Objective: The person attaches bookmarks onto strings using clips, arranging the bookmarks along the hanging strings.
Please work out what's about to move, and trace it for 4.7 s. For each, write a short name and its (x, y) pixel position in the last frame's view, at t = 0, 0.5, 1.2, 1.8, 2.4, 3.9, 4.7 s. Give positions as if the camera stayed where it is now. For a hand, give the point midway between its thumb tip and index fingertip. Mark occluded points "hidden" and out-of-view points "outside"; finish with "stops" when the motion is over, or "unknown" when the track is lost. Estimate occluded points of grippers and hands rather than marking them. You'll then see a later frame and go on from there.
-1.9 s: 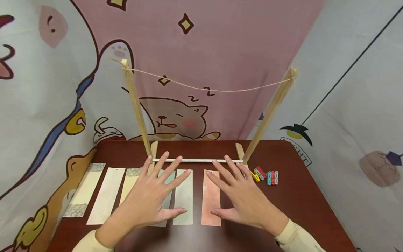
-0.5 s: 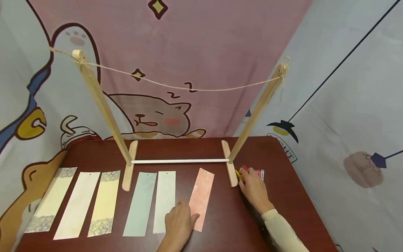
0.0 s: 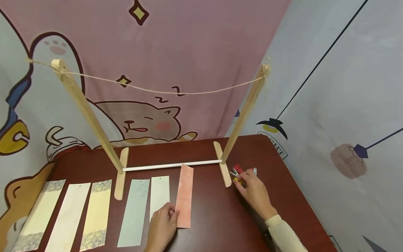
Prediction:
salmon pink bookmark: (184, 196) (193, 178) (210, 157) (224, 144) (233, 138) (240, 119) (240, 118)
yellow clip: (237, 181) (238, 169) (246, 142) (260, 120) (266, 91) (253, 79) (250, 83)
left hand: (183, 211) (190, 198) (205, 179) (217, 167) (223, 158) (233, 139) (232, 137)
right hand: (242, 182) (245, 166) (256, 138) (273, 115) (281, 84) (263, 70) (257, 75)

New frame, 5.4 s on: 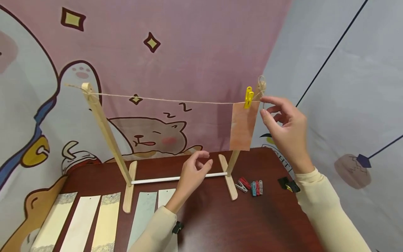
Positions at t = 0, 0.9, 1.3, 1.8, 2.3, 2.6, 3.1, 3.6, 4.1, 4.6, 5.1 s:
pale green bookmark: (165, 200) (165, 200) (165, 200) (165, 200) (173, 221) (176, 218) (176, 216) (174, 209) (182, 195) (190, 185) (198, 174)
gray clip: (241, 186) (241, 186) (241, 186) (241, 186) (242, 189) (244, 191) (247, 194) (247, 190) (239, 182) (235, 168) (233, 151)
left hand: (216, 158) (195, 198) (182, 212) (169, 225) (169, 233) (168, 233) (166, 229) (165, 223) (174, 209) (182, 198) (190, 186)
right hand: (267, 105) (267, 148) (266, 164) (251, 182) (247, 190) (248, 194) (249, 198) (249, 190) (244, 184) (242, 167) (241, 149)

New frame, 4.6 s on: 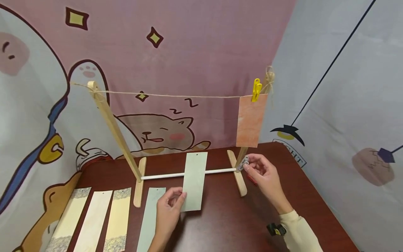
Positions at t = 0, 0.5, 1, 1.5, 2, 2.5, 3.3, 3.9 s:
pale green bookmark: (194, 181) (201, 170) (208, 156) (208, 147) (215, 140) (219, 133) (225, 130) (226, 129)
gray clip: (243, 164) (240, 146) (238, 130) (237, 115) (238, 101) (235, 90) (231, 93) (230, 101)
left hand: (190, 194) (198, 182) (204, 169) (204, 159) (211, 153) (215, 146) (220, 142) (222, 142)
right hand: (250, 162) (249, 144) (249, 126) (247, 110) (247, 95) (245, 84) (235, 89) (243, 86)

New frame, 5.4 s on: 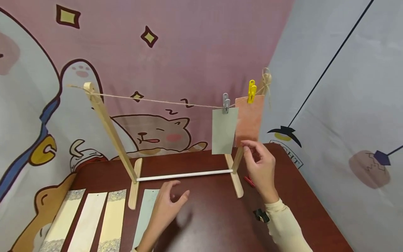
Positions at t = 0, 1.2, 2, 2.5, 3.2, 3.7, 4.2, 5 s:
blue-green bookmark: (145, 213) (145, 213) (147, 221) (147, 221) (149, 217) (156, 206) (171, 190) (186, 162)
red clip: (249, 181) hidden (249, 178) (246, 182) (252, 174) (245, 163) (231, 150) (215, 126)
left hand: (190, 188) (158, 216) (146, 231) (143, 232) (145, 226) (153, 214) (168, 200) (184, 174)
right hand: (249, 146) (253, 170) (252, 177) (251, 183) (253, 173) (247, 164) (238, 149) (225, 122)

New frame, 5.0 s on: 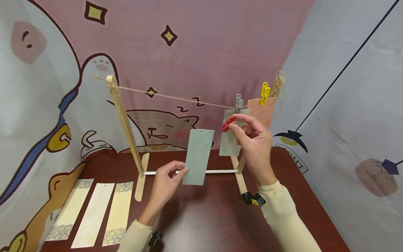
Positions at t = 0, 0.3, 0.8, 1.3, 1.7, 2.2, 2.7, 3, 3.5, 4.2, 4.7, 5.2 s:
blue-green bookmark: (198, 157) (202, 151) (203, 142) (207, 137) (210, 134) stops
red clip: (228, 124) (226, 116) (224, 101) (220, 98) (219, 100) (216, 103) (214, 106) stops
left hand: (192, 170) (195, 163) (197, 154) (201, 149) (204, 146) (205, 146) (205, 148) (199, 154) (191, 173) (164, 189) (141, 197) (126, 211)
right hand: (237, 121) (235, 112) (230, 96) (226, 92) (223, 93) (217, 97) (227, 99) (231, 117) (246, 135) (264, 157) (266, 169) (269, 178)

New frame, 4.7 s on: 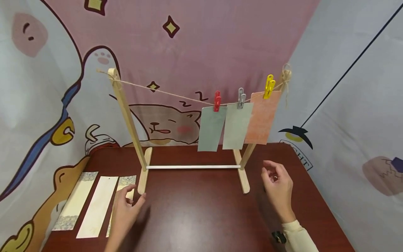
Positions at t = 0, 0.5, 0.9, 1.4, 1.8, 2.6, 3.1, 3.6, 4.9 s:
yellow bookmark with patterned ends: (123, 192) (123, 192) (123, 192) (123, 192) (125, 204) (121, 201) (134, 194) (146, 185) (166, 162)
light blue clip: hidden (268, 181) (268, 181) (268, 181) (264, 186) (264, 182) (264, 174) (257, 168) (223, 143)
left hand: (144, 192) (129, 205) (129, 209) (125, 214) (121, 219) (116, 213) (129, 207) (140, 196) (163, 172)
right hand: (270, 166) (272, 175) (274, 180) (275, 186) (271, 190) (269, 180) (271, 171) (265, 166) (231, 142)

